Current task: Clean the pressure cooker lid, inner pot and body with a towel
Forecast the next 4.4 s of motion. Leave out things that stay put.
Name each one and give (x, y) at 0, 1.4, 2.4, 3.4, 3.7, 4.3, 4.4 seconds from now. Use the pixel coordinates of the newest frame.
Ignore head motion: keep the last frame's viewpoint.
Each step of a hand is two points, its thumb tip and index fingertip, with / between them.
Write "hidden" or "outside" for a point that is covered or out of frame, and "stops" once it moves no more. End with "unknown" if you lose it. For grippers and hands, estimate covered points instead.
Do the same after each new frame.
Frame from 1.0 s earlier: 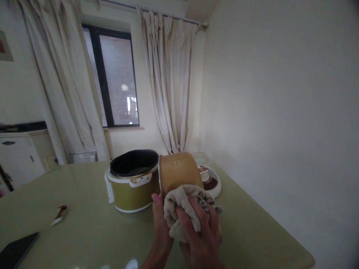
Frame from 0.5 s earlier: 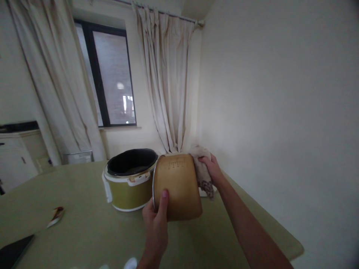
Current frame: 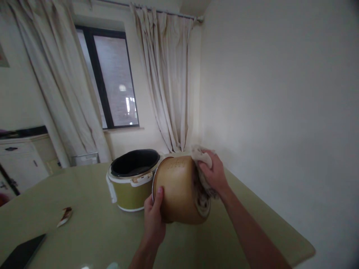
gold inner pot with black interior: (181, 190) (185, 201) (187, 205) (186, 208) (184, 207) (179, 205) (179, 204)
beige patterned towel: (204, 168) (211, 170) (211, 177) (220, 200) (219, 214) (212, 221) (212, 221)
left hand: (161, 186)/(165, 185) (179, 227)/(176, 224) (202, 227)/(197, 232) (216, 215)/(212, 200) (179, 237)/(176, 215) (177, 236)/(181, 210) (167, 230)/(170, 215)
right hand: (200, 163)/(197, 157) (202, 164)/(197, 162) (211, 183)/(206, 175) (215, 195)/(211, 190) (212, 190)/(209, 185) (210, 194)/(207, 189) (209, 192)/(207, 188)

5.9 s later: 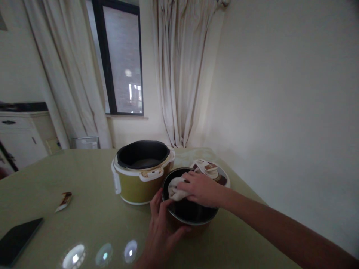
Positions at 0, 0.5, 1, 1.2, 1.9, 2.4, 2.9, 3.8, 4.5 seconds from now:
gold inner pot with black interior: (190, 207) (190, 203) (190, 201) (186, 200) (193, 202) (191, 203) (189, 200) (192, 205) (190, 203)
beige patterned towel: (178, 189) (199, 205) (186, 206) (205, 214) (180, 190) (182, 194) (195, 208) (188, 178) (198, 213)
left hand: (183, 221)/(174, 203) (182, 222)/(173, 210) (184, 223)/(169, 196) (183, 225)/(172, 208) (183, 225)/(170, 201) (176, 216)/(171, 202) (176, 215)/(164, 187) (177, 221)/(171, 207) (176, 220)/(170, 205)
right hand: (186, 197)/(177, 190) (193, 203)/(185, 195) (168, 196)/(165, 192) (196, 222)/(191, 221) (186, 218)/(190, 221) (189, 197)/(178, 192) (189, 210)/(180, 210) (186, 199)/(187, 203) (192, 219)/(188, 216)

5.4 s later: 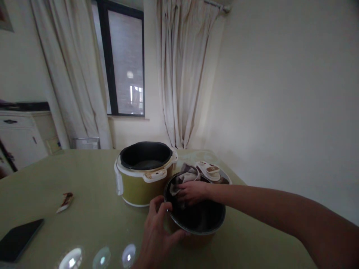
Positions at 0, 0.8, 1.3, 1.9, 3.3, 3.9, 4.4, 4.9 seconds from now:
gold inner pot with black interior: (195, 209) (195, 210) (202, 204) (207, 182) (230, 186) (224, 186) (208, 173) (194, 148)
beige patterned towel: (185, 179) (229, 202) (239, 192) (247, 208) hidden hidden (252, 204) (234, 203)
left hand: (181, 227)/(173, 208) (179, 222)/(176, 206) (209, 204)/(201, 216) (182, 169)/(184, 171) (232, 218)/(230, 223) (226, 227)/(224, 227) (214, 196)/(208, 197) (204, 156)/(201, 155)
right hand: (186, 203)/(187, 204) (216, 202)/(206, 196) (229, 180)/(222, 173) (234, 172)/(215, 172) unknown

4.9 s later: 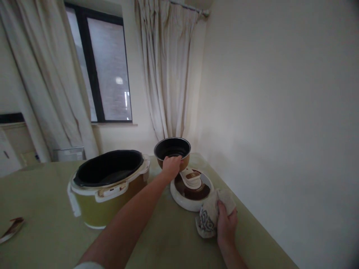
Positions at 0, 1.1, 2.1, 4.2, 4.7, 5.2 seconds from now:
gold inner pot with black interior: (172, 153) (163, 159) (156, 156) stops
beige patterned towel: (213, 213) (211, 213) (211, 211) (106, 239) (100, 204) (104, 241)
green and white pressure cooker body: (108, 188) (108, 188) (115, 196) hidden hidden (144, 200)
left hand: (182, 161)/(179, 161) (179, 166)/(178, 161) (144, 193)/(132, 192) unknown
right hand: (220, 200)/(223, 198) (216, 199)/(221, 197) (215, 197)/(223, 199) (83, 258)/(89, 240) (75, 211)/(81, 207) (96, 261)/(98, 247)

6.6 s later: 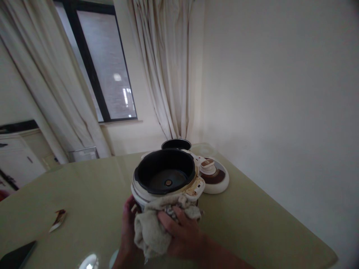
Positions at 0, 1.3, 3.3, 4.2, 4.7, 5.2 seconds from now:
beige patterned towel: (159, 224) (148, 218) (159, 157) (186, 154) (122, 181) (134, 203)
right hand: (160, 234)/(156, 226) (146, 225)/(139, 212) (159, 162)/(161, 163) (183, 154)/(175, 145) (127, 185)/(117, 183) (143, 207)/(127, 207)

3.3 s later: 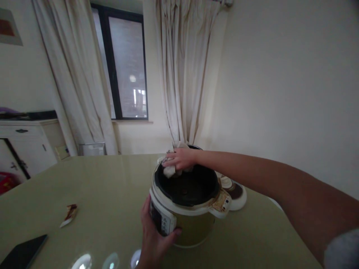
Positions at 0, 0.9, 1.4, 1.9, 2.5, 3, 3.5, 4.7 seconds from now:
beige patterned towel: (175, 163) (204, 163) (143, 184) (159, 212) (151, 166) (145, 190) (194, 164) (198, 155)
right hand: (175, 168)/(177, 169) (200, 163)/(192, 153) (147, 190)/(138, 186) (168, 218)/(151, 216) (144, 177)/(146, 165) (140, 208)/(142, 192) (177, 151)/(180, 150) (197, 165)/(188, 152)

